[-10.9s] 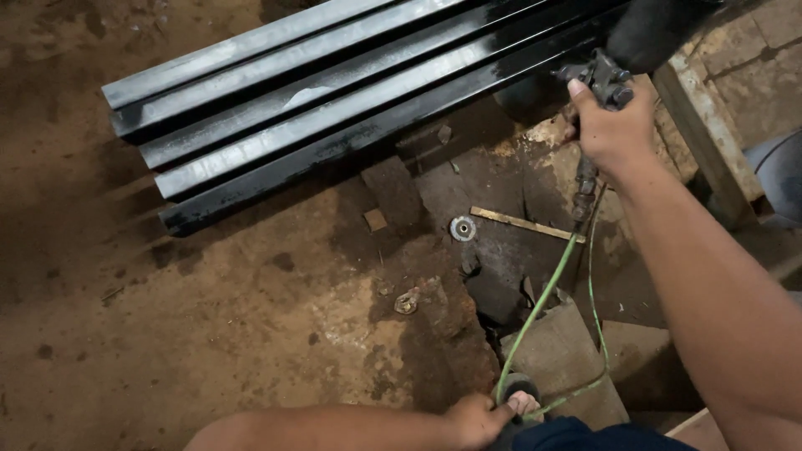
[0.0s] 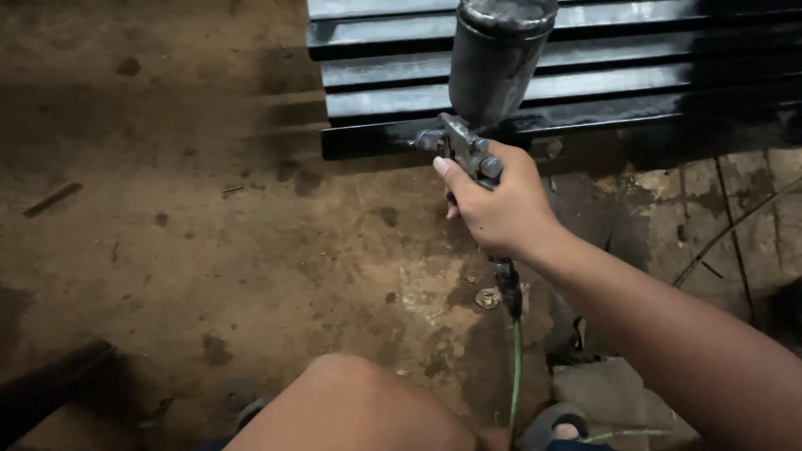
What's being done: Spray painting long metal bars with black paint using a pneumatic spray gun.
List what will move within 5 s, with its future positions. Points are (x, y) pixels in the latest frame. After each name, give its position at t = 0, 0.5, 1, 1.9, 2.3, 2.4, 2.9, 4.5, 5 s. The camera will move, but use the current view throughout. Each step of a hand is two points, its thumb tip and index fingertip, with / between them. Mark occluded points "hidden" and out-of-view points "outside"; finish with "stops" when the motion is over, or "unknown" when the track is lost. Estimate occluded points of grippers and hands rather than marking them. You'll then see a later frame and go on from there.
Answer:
metal spray gun with paint cup: (474, 135) (553, 137) (651, 132) outside (800, 125) (793, 122) (767, 122) (680, 130) (719, 129)
right hand: (445, 161)/(447, 191) (515, 159)/(513, 188) (612, 146)/(609, 173) (765, 126)/(766, 139) (753, 130)/(769, 145) (748, 132)/(773, 139) (716, 129)/(719, 153) (636, 142)/(630, 176) (673, 137)/(674, 167)

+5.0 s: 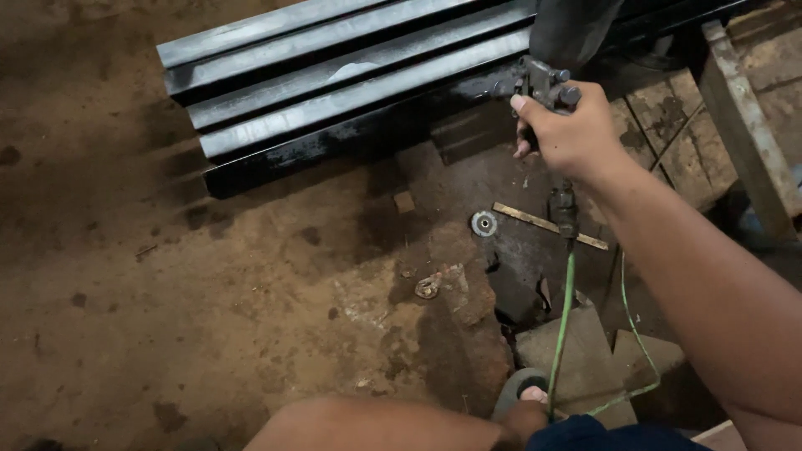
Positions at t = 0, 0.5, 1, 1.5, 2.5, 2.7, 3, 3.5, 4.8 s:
metal spray gun with paint cup: (548, 79) (579, 75) (613, 58) (626, 47) (551, 70) (531, 77) (501, 85) (446, 99) (312, 130)
green air hose: hidden hidden (547, 374) (539, 367) (541, 380) (540, 379) (539, 380) (529, 374) (506, 375)
right hand: (516, 96)/(522, 123) (545, 89)/(547, 112) (580, 71)/(597, 81) (591, 59)/(603, 72) (518, 88)/(536, 98) (502, 95)/(508, 121) (472, 105)/(484, 131) (421, 122)/(428, 142) (298, 158)/(325, 180)

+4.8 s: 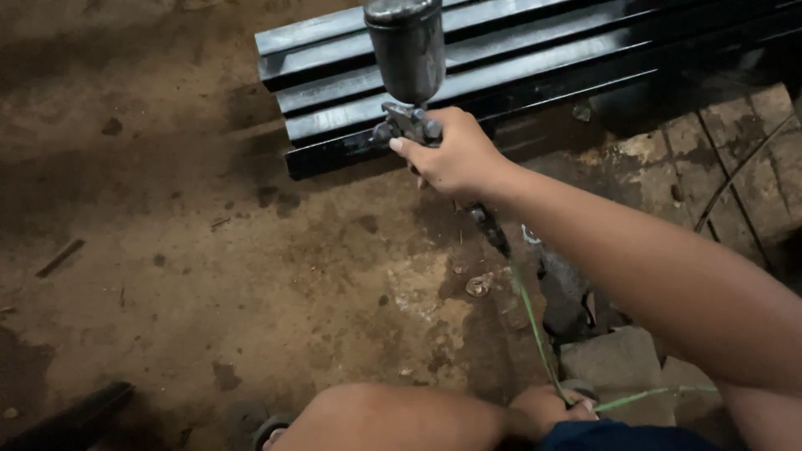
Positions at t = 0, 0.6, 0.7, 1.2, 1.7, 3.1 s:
metal spray gun with paint cup: (411, 115) (348, 126) (350, 132) (456, 128) (465, 135) (322, 159)
green air hose: (555, 382) (541, 378) (544, 380) (539, 398) (543, 399) (518, 394)
left hand: (591, 404)/(589, 410) (574, 392)/(579, 392) (577, 395)/(578, 396) (581, 424)/(576, 428) (582, 435)/(583, 430) (566, 406)/(572, 405)
right hand: (393, 141)/(417, 164) (330, 154)/(345, 170) (335, 159)/(352, 174) (433, 148)/(445, 167) (439, 155)/(447, 175) (305, 186)/(322, 198)

